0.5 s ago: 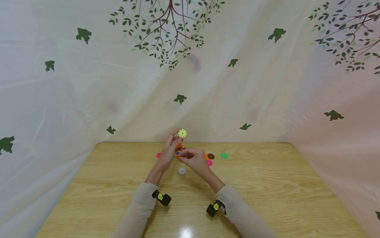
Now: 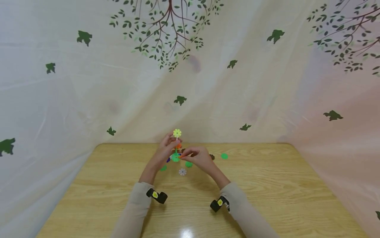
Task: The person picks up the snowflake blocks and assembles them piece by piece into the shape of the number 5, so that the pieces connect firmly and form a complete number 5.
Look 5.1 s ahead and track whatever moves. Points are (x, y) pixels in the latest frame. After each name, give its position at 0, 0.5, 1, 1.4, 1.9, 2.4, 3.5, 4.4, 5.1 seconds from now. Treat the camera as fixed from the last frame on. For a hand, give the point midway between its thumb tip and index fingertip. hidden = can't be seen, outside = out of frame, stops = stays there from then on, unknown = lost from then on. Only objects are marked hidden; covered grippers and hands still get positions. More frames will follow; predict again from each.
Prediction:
multicolored snowflake block assembly: (178, 146) (182, 141) (185, 140) stops
orange snowflake block: (181, 158) (187, 153) (190, 152) (191, 154) (190, 153) (189, 153) (190, 158) (189, 156) (190, 154)
pink snowflake block: (209, 164) (209, 164) (209, 164) (209, 164) (209, 164) (209, 164) (208, 164) (202, 160) (198, 153)
left hand: (179, 137) (184, 147) (186, 148) (188, 149) (186, 149) (185, 149) (186, 153) (185, 151) (186, 150)
right hand: (182, 157) (188, 152) (191, 152) (191, 154) (200, 156) (206, 162) (207, 164) (202, 157) (199, 152)

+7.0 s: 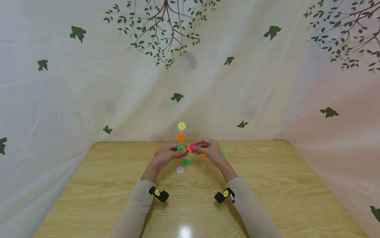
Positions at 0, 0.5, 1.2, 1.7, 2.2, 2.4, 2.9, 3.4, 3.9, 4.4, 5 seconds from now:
multicolored snowflake block assembly: (181, 138) (180, 138) (181, 138) (181, 138) (179, 138) (180, 139) (181, 138) (180, 139) (177, 139) (172, 137) (171, 136)
orange snowflake block: (187, 149) (186, 149) (187, 150) (187, 150) (186, 150) (187, 150) (188, 149) (185, 149) (181, 148) (177, 147) (177, 146)
pink snowflake block: (193, 147) (192, 147) (193, 148) (193, 148) (192, 149) (193, 149) (193, 148) (189, 150) (187, 149) (183, 148) (182, 147)
right hand: (193, 146) (193, 147) (194, 147) (194, 147) (193, 147) (193, 148) (194, 147) (191, 148) (190, 148) (191, 154) (189, 161)

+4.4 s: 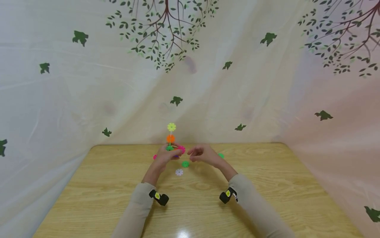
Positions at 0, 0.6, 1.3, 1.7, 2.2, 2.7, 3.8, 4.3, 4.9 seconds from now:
green snowflake block: (185, 164) (185, 164) (185, 164) (188, 166) (191, 167) (190, 154) stops
right hand: (190, 156) (188, 164) (186, 165) (188, 167) (191, 166) (190, 153) stops

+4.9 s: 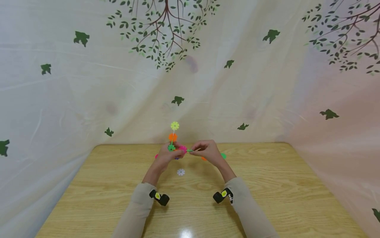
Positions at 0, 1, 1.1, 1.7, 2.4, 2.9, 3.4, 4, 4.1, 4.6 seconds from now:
right hand: (191, 152) (192, 153) (192, 153) (192, 152) (192, 151) (191, 151) (190, 150) (191, 149) (192, 148) (204, 150)

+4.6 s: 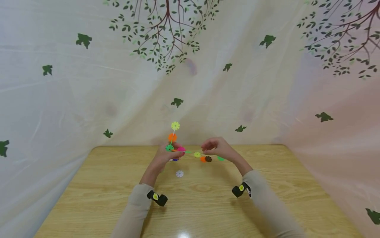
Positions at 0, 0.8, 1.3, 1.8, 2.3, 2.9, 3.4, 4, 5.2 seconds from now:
green snowflake block: (221, 159) (221, 159) (220, 158) (220, 160) (212, 161) (197, 153) (194, 151) (192, 149) (190, 148)
right hand: (203, 151) (216, 157) (219, 157) (220, 160) (212, 159) (197, 151) (195, 150) (193, 149) (191, 147)

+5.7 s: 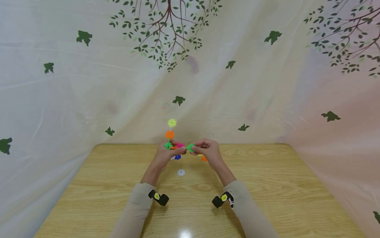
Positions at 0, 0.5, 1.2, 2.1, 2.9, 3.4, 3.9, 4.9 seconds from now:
multicolored snowflake block assembly: (170, 135) (171, 134) (181, 129) (181, 129) (187, 132) (189, 134) stops
orange snowflake block: (174, 147) (173, 148) (177, 135) (175, 133) (179, 134) stops
pink snowflake block: (180, 146) (179, 146) (181, 140) (177, 138) (180, 140) stops
green snowflake block: (191, 148) (190, 150) (187, 149) (183, 150) (184, 152) stops
brown snowflake block: (210, 158) (210, 158) (210, 158) (210, 158) (210, 158) (209, 157) (211, 158) (196, 155)
right hand: (193, 146) (193, 148) (190, 149) (193, 148) (210, 156) (210, 156) (212, 158) (197, 153)

